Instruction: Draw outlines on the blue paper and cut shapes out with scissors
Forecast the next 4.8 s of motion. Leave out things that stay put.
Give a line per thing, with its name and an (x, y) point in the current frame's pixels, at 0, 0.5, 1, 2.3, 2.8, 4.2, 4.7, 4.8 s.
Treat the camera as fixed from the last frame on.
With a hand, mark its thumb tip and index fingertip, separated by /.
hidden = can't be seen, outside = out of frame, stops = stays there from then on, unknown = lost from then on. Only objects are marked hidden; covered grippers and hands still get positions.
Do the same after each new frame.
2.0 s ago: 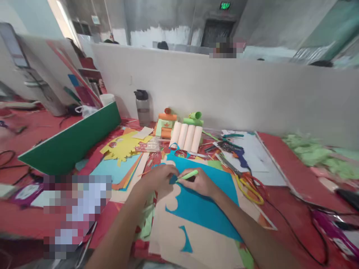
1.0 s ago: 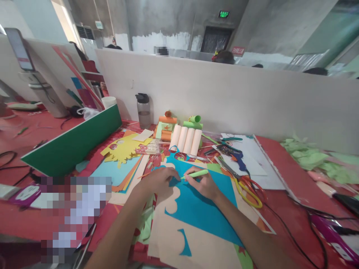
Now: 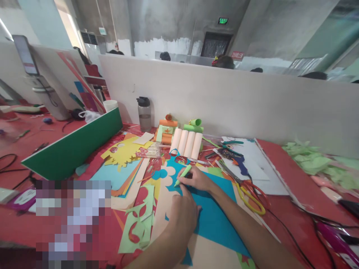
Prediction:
light green pen: (183, 175) (184, 174) (183, 174) (187, 170) (189, 169) (196, 170) stops
left hand: (196, 205)/(187, 189) (196, 202)/(187, 189) (196, 202)/(187, 190) (192, 199)/(185, 188) (192, 199)/(185, 190) (175, 187)/(174, 180) stops
right hand: (177, 179)/(178, 180) (177, 179)/(177, 180) (178, 177)/(177, 178) (181, 172)/(181, 176) (183, 173)/(184, 176) (190, 168)/(185, 168) stops

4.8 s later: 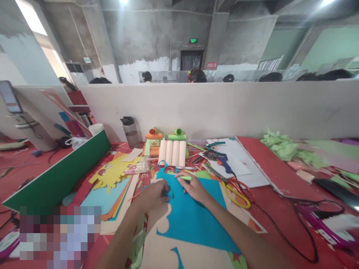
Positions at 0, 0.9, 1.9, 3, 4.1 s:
small blue paper circle: (168, 194) (140, 182) (139, 183) hidden (129, 192)
left hand: (166, 198)/(166, 192) (137, 177)/(138, 178) (141, 185)/(142, 180) (143, 179)/(145, 181) (167, 179)/(163, 179)

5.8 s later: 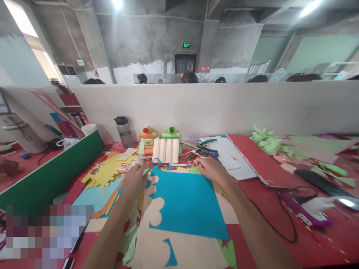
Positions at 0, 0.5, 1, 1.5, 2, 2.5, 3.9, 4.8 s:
large blue paper sheet: (186, 203) (188, 204) (186, 199) (179, 182) (167, 159) (179, 180) (165, 149) (156, 157)
light green pen: (155, 177) (140, 177) (140, 177) (140, 177) (140, 177) (140, 177) hidden hidden
scissors with yellow and red handles: (220, 182) (219, 177) (213, 167) (209, 157) (213, 171) (198, 162) (196, 178) (173, 183)
left hand: (146, 173)/(149, 169) (158, 186)/(155, 185) (160, 182)/(158, 176) (159, 175)/(150, 176) (148, 162)/(145, 164) (168, 187)/(163, 185) (153, 166)/(146, 176) (156, 164)/(149, 176)
right hand: (200, 166)/(198, 168) (224, 184)/(218, 175) (213, 171)/(209, 163) (202, 157)/(204, 151) (225, 167)/(202, 171) (197, 156)/(190, 148) (204, 178)/(186, 182) (167, 180)/(166, 181)

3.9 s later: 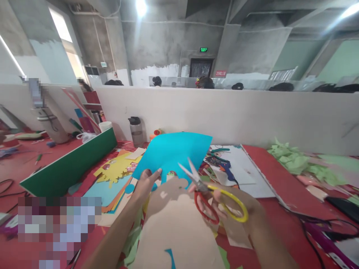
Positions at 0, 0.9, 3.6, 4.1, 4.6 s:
large blue paper sheet: (175, 155) (168, 161) (165, 164) stops
scissors with yellow and red handles: (208, 191) (183, 191) (185, 196) (181, 192) hidden
left hand: (161, 169)/(153, 178) (164, 168)/(156, 179) (162, 166)/(161, 183) (161, 165)/(158, 181) (163, 167)/(155, 181)
right hand: (215, 192)/(194, 192) (174, 186)/(173, 186) (179, 199)/(185, 191) (178, 195)/(180, 182) unknown

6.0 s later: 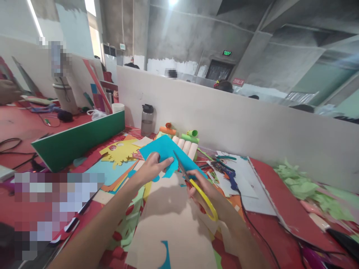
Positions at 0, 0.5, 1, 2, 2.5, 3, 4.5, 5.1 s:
large blue paper sheet: (172, 154) (175, 143) (178, 132) (178, 134) (186, 132) (195, 128) (197, 126) (198, 126)
scissors with yellow and red handles: hidden (193, 162) (192, 159) (196, 160) (198, 156) (200, 152) stops

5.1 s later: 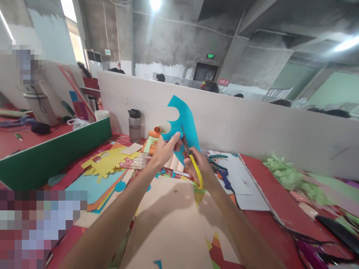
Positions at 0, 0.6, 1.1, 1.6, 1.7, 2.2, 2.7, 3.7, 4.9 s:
large blue paper sheet: (184, 129) (185, 135) (183, 139) (182, 141) (182, 141) (183, 140) (184, 139) (185, 141) (182, 144)
left hand: (182, 131)/(178, 146) (182, 134)/(177, 146) (179, 136)/(173, 146) (179, 139)/(171, 148) (178, 140)/(171, 149) (182, 139)/(173, 152) (183, 131)/(178, 145) (183, 135)/(181, 144) (181, 139)/(179, 148)

